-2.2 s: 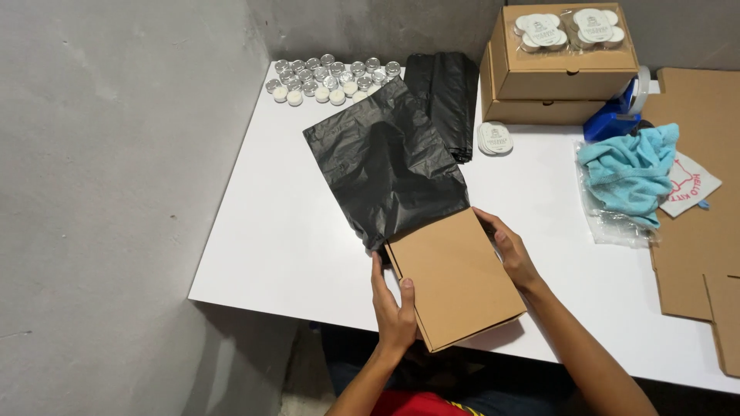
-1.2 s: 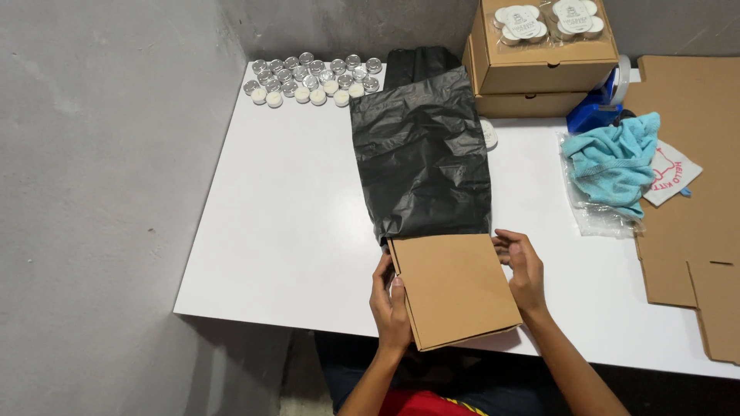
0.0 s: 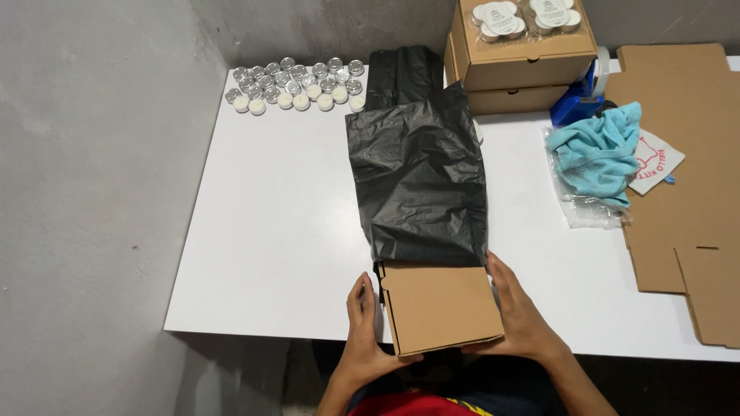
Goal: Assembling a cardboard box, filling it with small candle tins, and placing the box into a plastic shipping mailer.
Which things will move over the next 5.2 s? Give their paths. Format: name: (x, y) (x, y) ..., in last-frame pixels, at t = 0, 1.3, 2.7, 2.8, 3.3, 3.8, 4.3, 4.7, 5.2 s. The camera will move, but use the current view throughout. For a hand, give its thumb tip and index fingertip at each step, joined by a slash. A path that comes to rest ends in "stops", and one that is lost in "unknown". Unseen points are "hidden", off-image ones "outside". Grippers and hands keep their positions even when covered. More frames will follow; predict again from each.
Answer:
black plastic shipping mailer: (421, 181) (427, 212) (434, 236) (433, 239) (434, 231) (434, 228) (437, 238) (439, 242) (444, 248)
left hand: (422, 357)/(363, 277) (419, 331)/(385, 304) (404, 303)/(389, 292) (405, 307)/(385, 284) (389, 292)/(389, 284) (382, 301)/(394, 262) (381, 316)/(392, 281) (395, 343)/(394, 317) (381, 301)/(400, 301)
right hand: (465, 355)/(491, 261) (463, 327)/(491, 285) (476, 295)/(490, 271) (479, 297)/(488, 269) (497, 277)/(483, 258) (494, 270)/(477, 245) (510, 301)/(491, 262) (524, 324)/(515, 297) (526, 286)/(506, 279)

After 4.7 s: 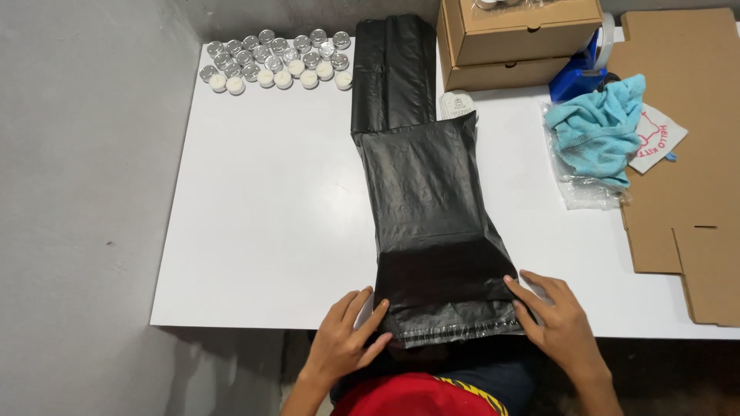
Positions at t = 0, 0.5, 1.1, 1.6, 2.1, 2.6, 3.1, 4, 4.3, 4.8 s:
black plastic shipping mailer: (431, 225) (436, 232) (437, 229) (439, 231) (436, 228) (432, 213) (431, 195) (427, 189) stops
left hand: (387, 330)/(386, 305) (372, 290)/(391, 289) (368, 302)/(379, 290) (374, 310)/(379, 296) (371, 286)/(381, 281) (373, 278)/(377, 276) (374, 261)/(372, 269) (366, 235)/(368, 249) (362, 238)/(361, 236) (414, 257)/(409, 229)
right hand: (518, 306)/(509, 280) (522, 270)/(501, 263) (518, 271)/(508, 262) (537, 261)/(506, 265) (508, 264)/(497, 263) (512, 255)/(505, 252) (517, 237)/(511, 238) (495, 235)/(486, 211) (442, 247)/(432, 218) (442, 246)/(434, 216)

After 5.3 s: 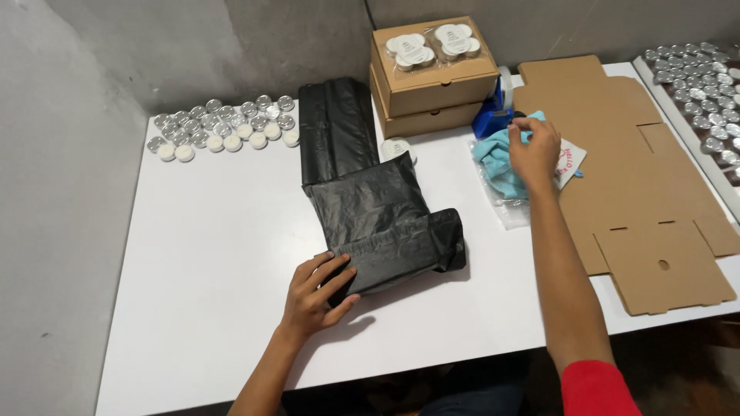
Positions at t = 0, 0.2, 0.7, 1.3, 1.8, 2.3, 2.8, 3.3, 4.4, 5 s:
piece of clear tape: hidden hidden hidden (503, 112) (502, 116) (492, 124) (415, 223) (376, 237) (385, 235) (378, 235)
right hand: (512, 126)/(515, 123) (512, 107)/(509, 109) (501, 99)/(507, 105) (508, 116)/(506, 120) (504, 120)/(498, 124) (493, 125)/(491, 125) (430, 225)/(415, 220) (386, 240)/(374, 237) (384, 239)/(383, 222) (388, 241)/(380, 235)

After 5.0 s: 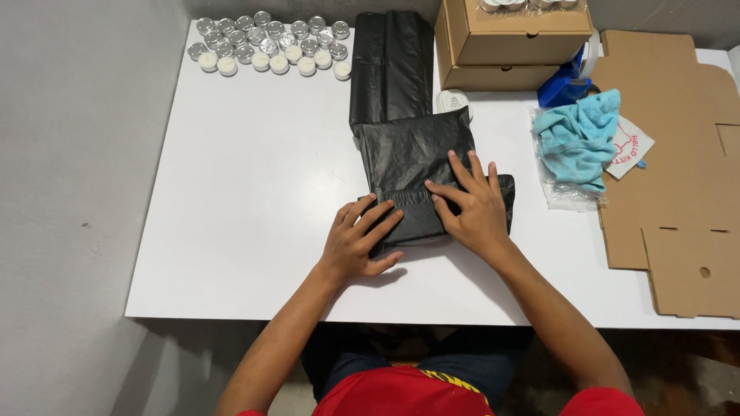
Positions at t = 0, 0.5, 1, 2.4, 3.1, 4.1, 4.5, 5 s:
black plastic shipping mailer: (424, 181) (427, 180) (426, 179) (413, 224) (443, 275) (432, 201) (434, 176) (433, 180)
piece of clear tape: (425, 188) (426, 190) (426, 190) (409, 227) (419, 265) hidden hidden hidden
left hand: (403, 253)/(403, 214) (405, 251)/(403, 211) (421, 252)/(428, 228) (425, 314)/(413, 270) (399, 357)/(402, 312) (397, 218)/(374, 179) (395, 154)/(372, 165) (396, 155)/(371, 166)
right hand: (436, 196)/(428, 188) (429, 203)/(425, 178) (500, 153)/(493, 154) (462, 176)/(468, 184) (527, 258)/(515, 242) (508, 199)/(494, 174) (481, 163)/(466, 163) (481, 161)/(478, 184)

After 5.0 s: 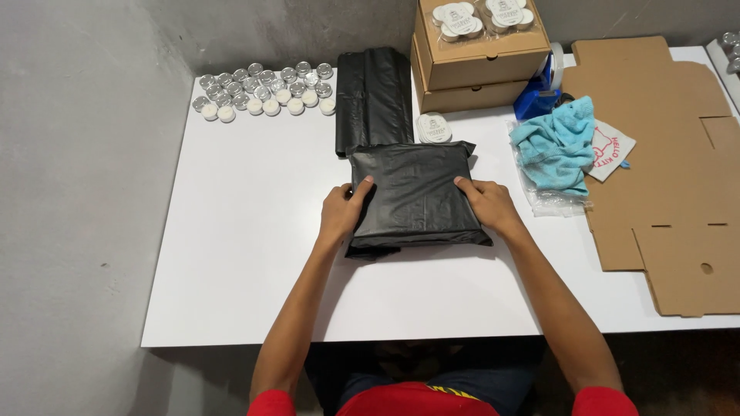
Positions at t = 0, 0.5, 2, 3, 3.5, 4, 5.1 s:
black plastic shipping mailer: (414, 198) (412, 196) (413, 192) (412, 193) (414, 198) (414, 200) (401, 210)
left hand: (373, 178)/(356, 189) (354, 187)/(339, 178) (372, 195)/(356, 158) (383, 188)/(369, 154) (385, 159)/(380, 149) (363, 155)/(362, 156) (301, 299)/(268, 240)
right hand: (458, 176)/(460, 197) (462, 178)/(467, 176) (473, 162)/(460, 140) (435, 178)/(444, 145) (412, 159)/(414, 150) (454, 136)/(458, 158) (602, 266)/(617, 232)

